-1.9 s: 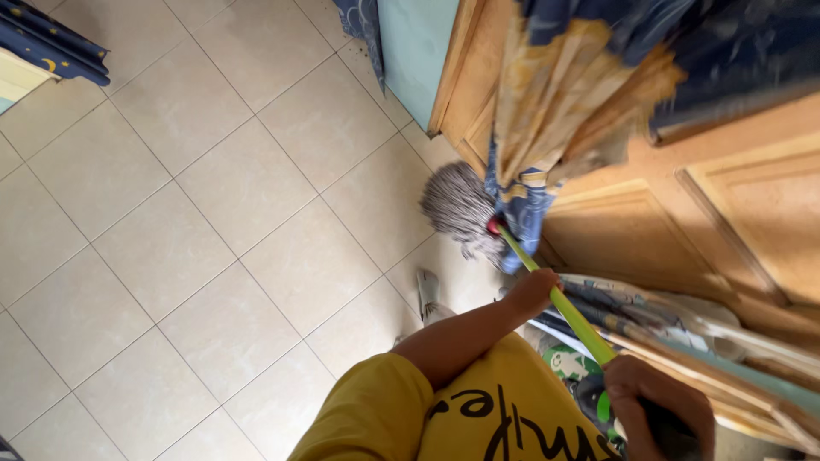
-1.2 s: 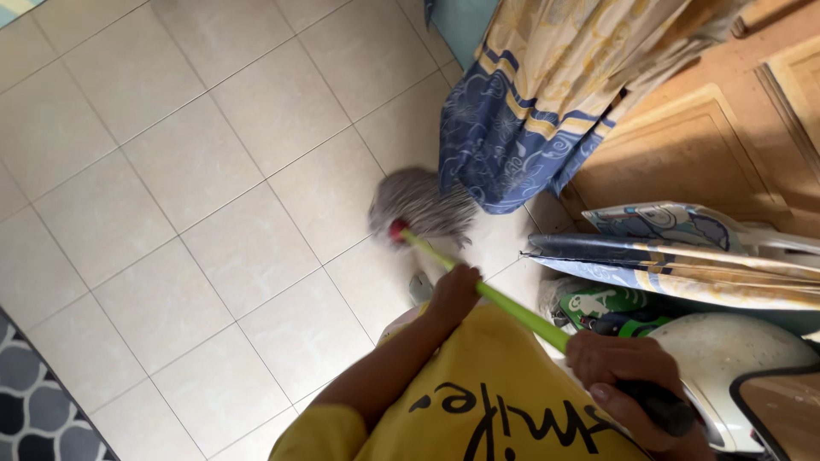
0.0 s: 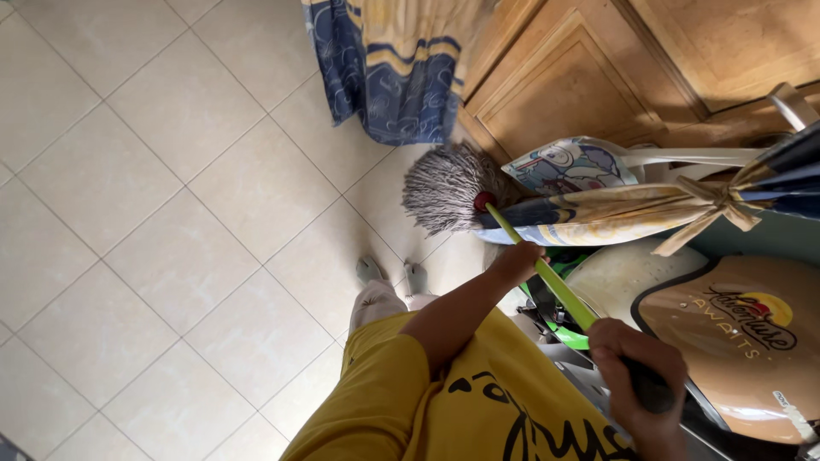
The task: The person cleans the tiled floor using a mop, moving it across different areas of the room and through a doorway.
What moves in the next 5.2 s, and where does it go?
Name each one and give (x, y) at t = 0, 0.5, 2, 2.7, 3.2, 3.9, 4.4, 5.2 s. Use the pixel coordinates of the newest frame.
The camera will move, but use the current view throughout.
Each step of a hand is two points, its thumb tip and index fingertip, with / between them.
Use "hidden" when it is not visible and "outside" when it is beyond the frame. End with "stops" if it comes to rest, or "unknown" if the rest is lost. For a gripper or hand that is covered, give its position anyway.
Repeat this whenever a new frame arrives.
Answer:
string mop with green handle: (507, 228) (408, 269) (228, 370) (86, 460) (210, 353) (54, 436) outside outside
left hand: (547, 261)/(536, 263) (478, 277)/(474, 272) (333, 302)/(333, 306) (175, 377)/(170, 374) (309, 270)/(304, 272) (182, 338)/(179, 338) (73, 434)/(70, 435) outside
right hand: (601, 352)/(604, 360) (629, 374)/(632, 374) outside outside (198, 435)/(186, 437) outside outside outside

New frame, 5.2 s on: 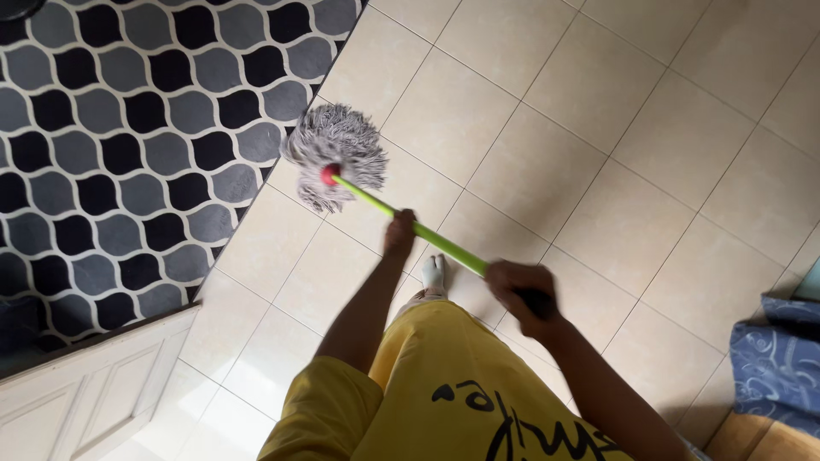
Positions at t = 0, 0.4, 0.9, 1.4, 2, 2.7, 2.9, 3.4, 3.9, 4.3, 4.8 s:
string mop with green handle: (378, 205) (537, 311) (592, 382) (428, 288) (327, 265) (536, 399) (543, 409) (484, 371) outside outside outside
left hand: (413, 215)/(415, 219) (563, 336)/(555, 331) (599, 412)/(595, 402) (445, 294)/(447, 287) (355, 261)/(362, 269) (521, 422)/(517, 414) (528, 449)/(524, 439) (472, 384)/(466, 381) outside outside outside
right hand: (500, 294)/(505, 299) outside outside outside (395, 388)/(399, 389) outside outside outside outside outside outside

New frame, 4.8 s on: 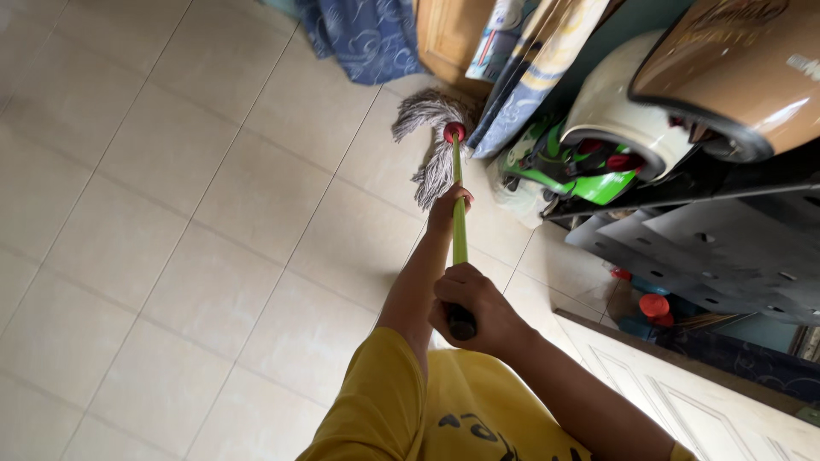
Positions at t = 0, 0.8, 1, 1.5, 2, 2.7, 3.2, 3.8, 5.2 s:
string mop with green handle: (457, 177) (472, 212) (490, 188) (520, 177) (562, 297) (542, 308) outside outside outside
left hand: (469, 200)/(469, 199) (508, 258)/(508, 258) (513, 238)/(515, 238) (539, 209)/(534, 211) (594, 299)/(583, 304) (583, 289)/(575, 294) (449, 408)/(446, 405) (423, 441)/(424, 444) outside
right hand: (436, 311)/(445, 308) (634, 311)/(637, 309) (604, 296)/(615, 305) (620, 289)/(628, 293) outside outside outside outside outside

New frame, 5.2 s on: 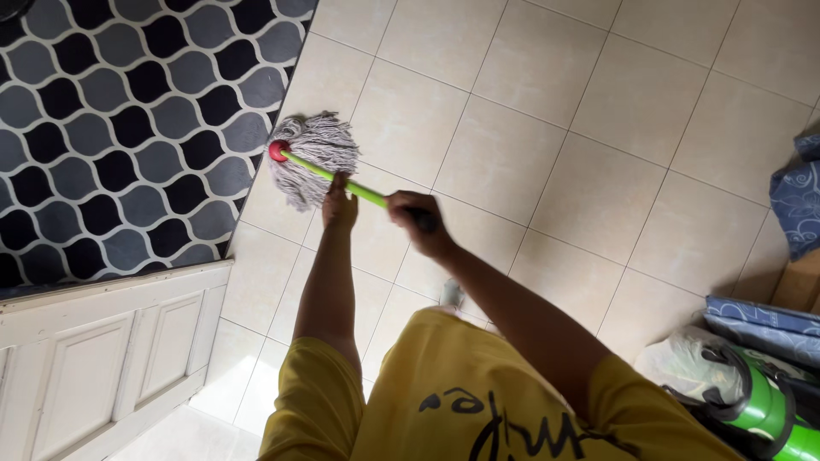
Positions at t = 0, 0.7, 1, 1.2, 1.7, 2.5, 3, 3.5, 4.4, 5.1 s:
string mop with green handle: (320, 172) (474, 268) (590, 348) (604, 366) (458, 299) (252, 247) (434, 323) (523, 358) (682, 427) outside
left hand: (356, 189)/(346, 170) (508, 288)/(512, 282) (634, 389)/(631, 379) (651, 402)/(647, 392) (498, 298)/(498, 288) (303, 238)/(309, 243) (482, 351)/(485, 353) (511, 395)/(516, 390) (603, 411)/(609, 415) outside/(587, 459)
right hand: (393, 213)/(398, 219) (644, 399)/(631, 379) outside outside (628, 423)/(638, 429) (310, 323)/(320, 325) outside outside outside outside

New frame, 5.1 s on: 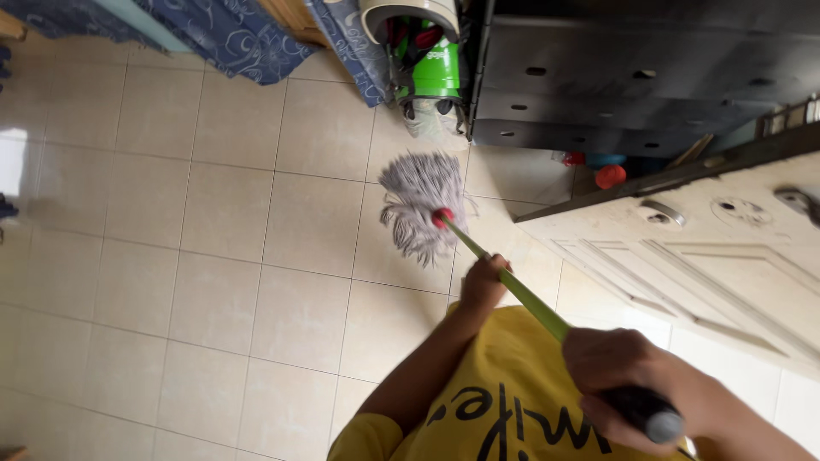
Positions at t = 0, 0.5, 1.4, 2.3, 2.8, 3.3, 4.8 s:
string mop with green handle: (470, 243) (511, 205) (557, 165) (489, 294) (563, 426) (675, 458) outside
left hand: (510, 265)/(502, 269) (520, 228)/(515, 221) (553, 223)/(549, 220) (485, 331)/(482, 332) (523, 411)/(523, 414) (608, 416)/(606, 414) outside
right hand: (580, 409)/(615, 413) (546, 339)/(575, 345) (516, 225)/(531, 234) outside outside outside outside

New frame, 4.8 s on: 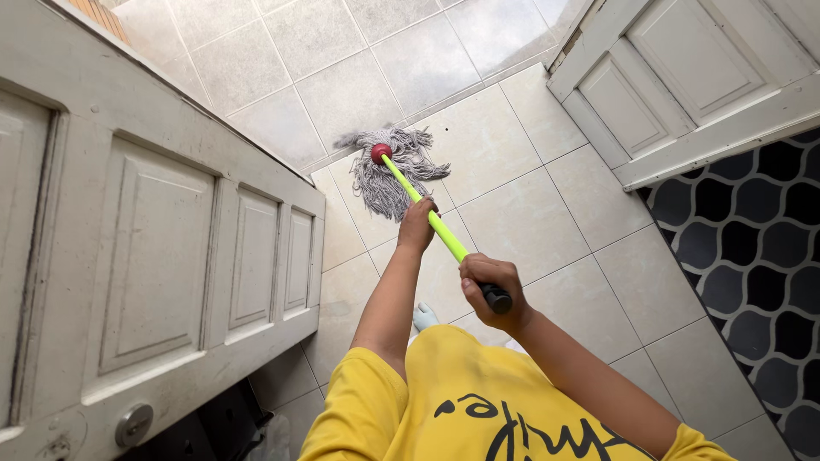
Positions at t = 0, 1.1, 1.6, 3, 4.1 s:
string mop with green handle: (409, 187) (573, 239) (520, 158) (583, 111) (708, 116)
left hand: (439, 215)/(436, 211) (564, 261)/(563, 252) (508, 195)/(509, 180) (559, 160)/(562, 156) (658, 170)/(661, 164)
right hand: (471, 283)/(476, 288) (728, 356)/(732, 362) (621, 251)/(628, 252) (721, 175)/(722, 181) outside

